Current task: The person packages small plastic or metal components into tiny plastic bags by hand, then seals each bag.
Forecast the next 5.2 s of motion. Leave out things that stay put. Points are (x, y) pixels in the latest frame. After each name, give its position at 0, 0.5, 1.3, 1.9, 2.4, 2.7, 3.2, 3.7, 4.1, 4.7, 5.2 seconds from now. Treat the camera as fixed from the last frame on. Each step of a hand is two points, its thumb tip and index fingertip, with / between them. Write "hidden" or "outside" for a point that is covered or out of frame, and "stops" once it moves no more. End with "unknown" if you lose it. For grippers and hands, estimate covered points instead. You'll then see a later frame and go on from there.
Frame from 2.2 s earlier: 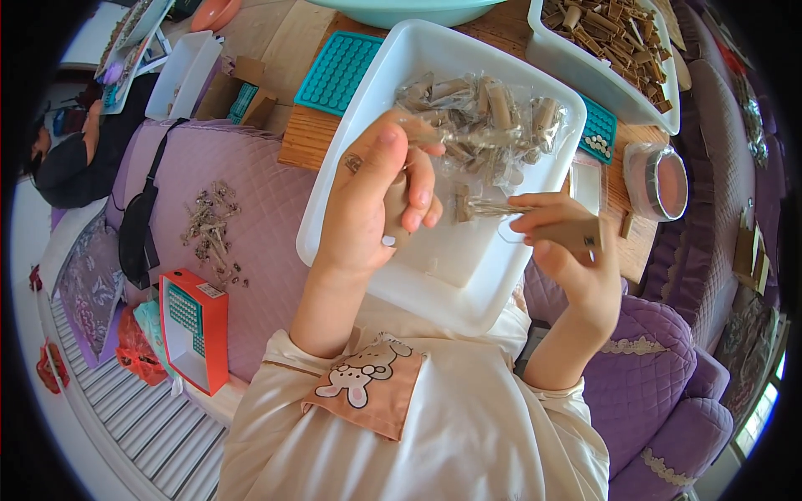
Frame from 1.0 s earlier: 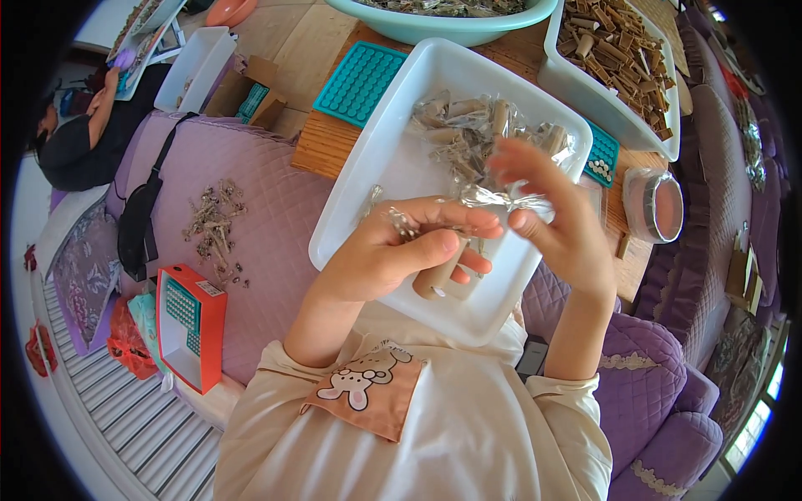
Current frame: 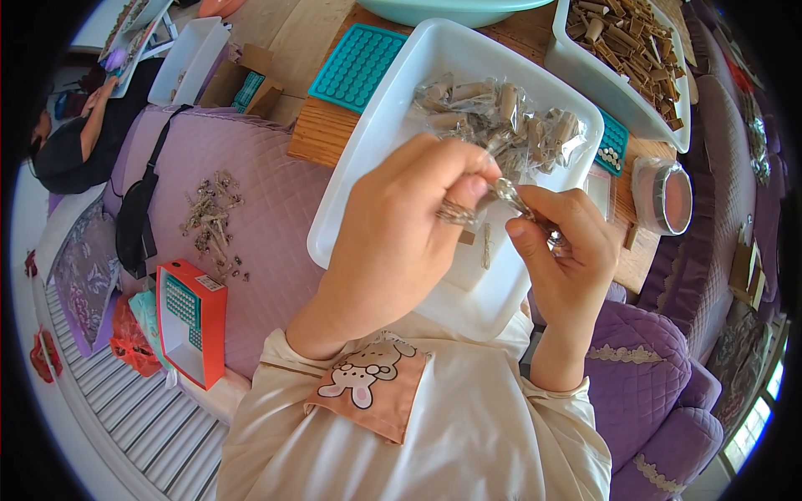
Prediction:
brown cylindrical tube: hidden hidden hidden hidden (404, 259) (432, 289) (530, 253) (532, 238) (551, 234) (571, 230) (570, 254)
bundle of small metal parts: (456, 213) (437, 179) (384, 126) (380, 144) (399, 133) (384, 113) (452, 168) (492, 177) (491, 179) (411, 150) (491, 173)
bundle of small metal parts: (524, 209) (470, 234) hidden hidden hidden hidden hidden hidden (491, 243) stops
left hand: (483, 182)/(483, 173) (478, 169)/(482, 156) (447, 110)/(461, 109) (350, 69)/(399, 154) (373, 64)/(424, 111) (343, 55)/(423, 58) (419, 89)/(499, 78) (524, 201)/(530, 111) (522, 198)/(541, 160) (382, 97)/(419, 148) (493, 176)/(522, 184)
right hand: (504, 227)/(521, 202) (482, 254)/(497, 246) (447, 270)/(443, 258) (471, 197)/(481, 183) (412, 274)/(401, 249) (418, 269)/(407, 264) (539, 279)/(491, 180) (544, 193)/(528, 159) (496, 195)/(492, 192) (547, 226)/(537, 211) (598, 186)/(569, 198)

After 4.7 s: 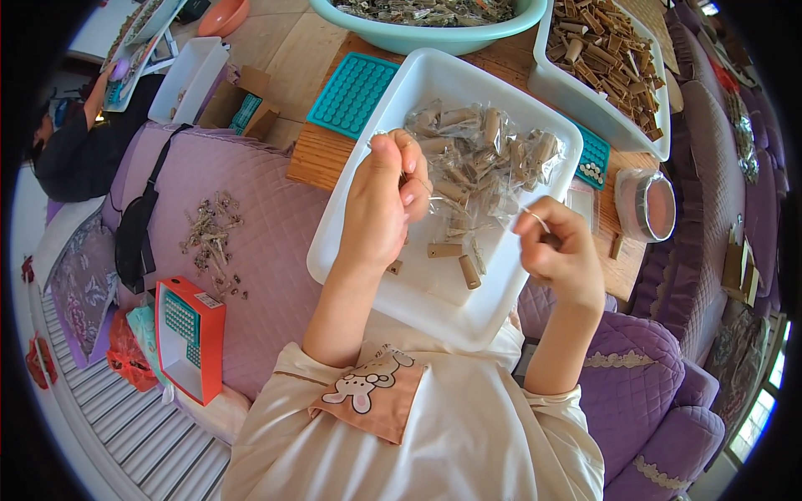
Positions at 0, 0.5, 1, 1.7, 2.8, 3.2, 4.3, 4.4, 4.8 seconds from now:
brown cylindrical tube: (549, 240) (548, 263) hidden hidden hidden hidden hidden hidden hidden
bundle of small metal parts: (401, 175) (472, 193) (444, 177) (436, 218) hidden hidden hidden hidden (474, 218)
left hand: (375, 128)/(408, 173) (472, 196)/(501, 201) (462, 189)/(475, 198) (408, 172)/(485, 172) (451, 185)/(431, 163) (426, 175)/(407, 155) (472, 220)/(454, 197) (463, 200)/(440, 188) (459, 226)/(422, 229)
right hand: (525, 239)/(517, 225) (571, 199)/(546, 212) (511, 216)/(500, 228) (501, 247)/(498, 257) (411, 151)/(430, 142) (422, 163)/(417, 141) (467, 154)/(471, 158) (469, 166)/(474, 168) (485, 213)/(486, 216)

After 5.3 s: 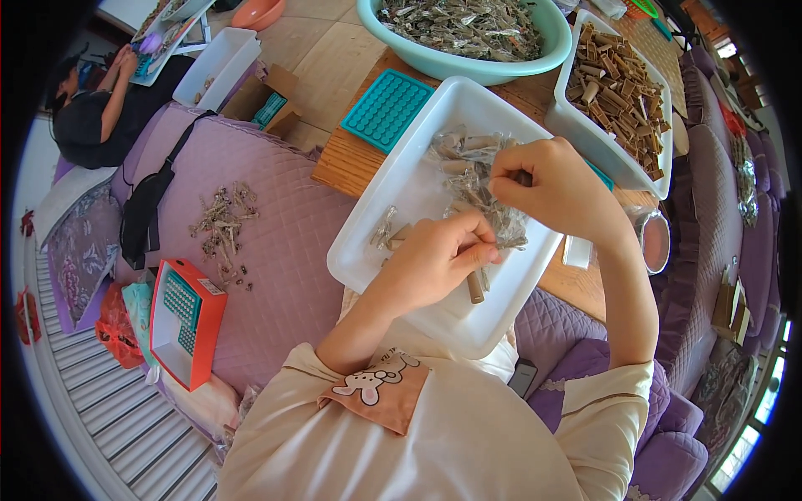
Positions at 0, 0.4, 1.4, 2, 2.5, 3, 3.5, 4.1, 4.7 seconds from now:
brown cylindrical tube: hidden hidden (507, 256) (522, 232) (519, 247) (522, 244) (556, 285) (618, 305) (624, 281)
bundle of small metal parts: (494, 249) (475, 233) hidden (512, 268) (470, 239) (516, 280) (552, 283) (610, 302) (615, 279)
small clear plastic bag: hidden hidden hidden hidden hidden hidden hidden (579, 235) (565, 210)
left hand: (487, 246)/(478, 241) (462, 234)/(462, 232) (451, 222)/(442, 222) (502, 270)/(490, 262) (464, 208)/(452, 212) (510, 283)/(493, 259) (543, 295)/(544, 276) (574, 269)/(581, 241) (565, 232)/(579, 180)
right hand: (506, 186)/(510, 188) (490, 253)/(489, 252) (495, 256)/(505, 242) (525, 237)/(510, 199) (536, 279)/(535, 233) (532, 238)/(527, 211) (559, 296)/(563, 272) (619, 315)/(623, 299) (625, 292)/(629, 274)

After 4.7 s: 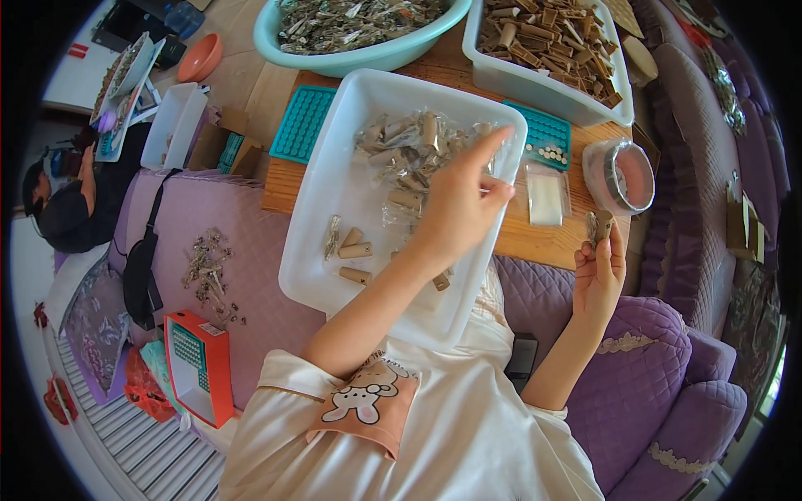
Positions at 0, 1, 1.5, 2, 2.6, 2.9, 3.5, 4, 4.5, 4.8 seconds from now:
brown cylindrical tube: (603, 228) (433, 175) (416, 188) (400, 227) (399, 228) (407, 224) (418, 245) (428, 264) (429, 262) (435, 274)
bundle of small metal parts: (591, 228) (424, 189) (413, 202) (388, 233) (403, 218) (412, 218) (426, 242) (438, 265) (447, 261) (452, 274)
small clear plastic bag: (499, 169) (381, 199) (391, 210) (390, 229) (402, 208) (407, 215) (420, 242) (428, 259) (434, 256) (438, 269)
left hand: (507, 193)/(504, 131) (365, 220)/(356, 186) (377, 228)/(365, 185) (412, 243)/(394, 183) (411, 215)/(394, 162) (425, 234)/(391, 166) (395, 212)/(403, 191) (319, 187)/(323, 186) (400, 230)/(390, 239) (401, 245)/(389, 250)
right hand: (606, 240)/(608, 219) (442, 186)/(447, 170) (430, 193)/(436, 182) (412, 222)/(408, 204) (422, 201)/(426, 164) (427, 200)/(421, 185) (428, 211)/(418, 193) (442, 241)/(431, 235) (448, 213)/(436, 215) (445, 223)/(456, 244)

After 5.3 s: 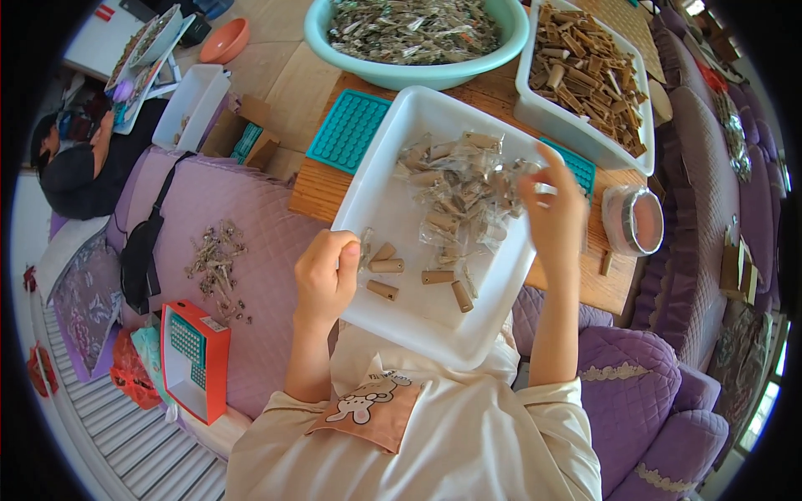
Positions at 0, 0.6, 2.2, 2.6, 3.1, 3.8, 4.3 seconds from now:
brown cylindrical tube: (437, 277) (437, 277) (458, 238) (504, 206) (495, 209) (478, 272) (452, 281)
bundle of small metal parts: (470, 283) (470, 283) (444, 294) (482, 289) (447, 262) (457, 258) (501, 283)
small clear plastic bag: (570, 229) (568, 231) (402, 271) (440, 282) (448, 280) (454, 294) (441, 265)
left hand: (358, 241)/(356, 243) (347, 241)/(348, 231) (391, 294)/(413, 253) (457, 308)/(468, 267) (456, 283)/(460, 272) (466, 287)/(464, 289) (446, 268)/(448, 276)
right hand: (533, 181)/(541, 157) (579, 236)/(581, 231) (459, 245)/(447, 249) (521, 201)/(488, 203) (499, 211)/(483, 208) (467, 306)/(464, 274) (526, 290)/(498, 273)

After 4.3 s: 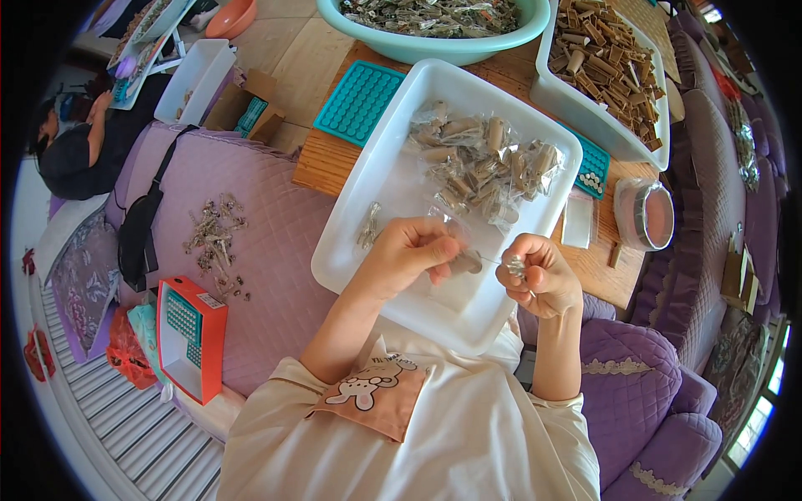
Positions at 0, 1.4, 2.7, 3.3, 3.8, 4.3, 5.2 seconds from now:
brown cylindrical tube: (464, 262) hidden (543, 226) (511, 242) (501, 246) (481, 231) (470, 243)
bundle of small metal parts: (515, 267) (561, 215) (543, 221) (501, 235) (481, 239) (459, 231) (454, 235)
small clear plastic bag: (451, 244) (536, 296) (454, 268) (460, 246) (465, 250) (454, 238) (454, 241)
left hand: (457, 248)/(458, 257) (523, 310)/(538, 291) (465, 252)/(458, 244) (466, 265)/(465, 235) (479, 277)/(474, 241) (483, 254)/(477, 221) (482, 248)/(480, 217)
right hand: (540, 275)/(511, 256) (580, 218)/(578, 213) (558, 228)/(543, 219) (529, 220)/(526, 220) (491, 217)/(502, 222) (479, 222)/(487, 212) (485, 231)/(482, 208)

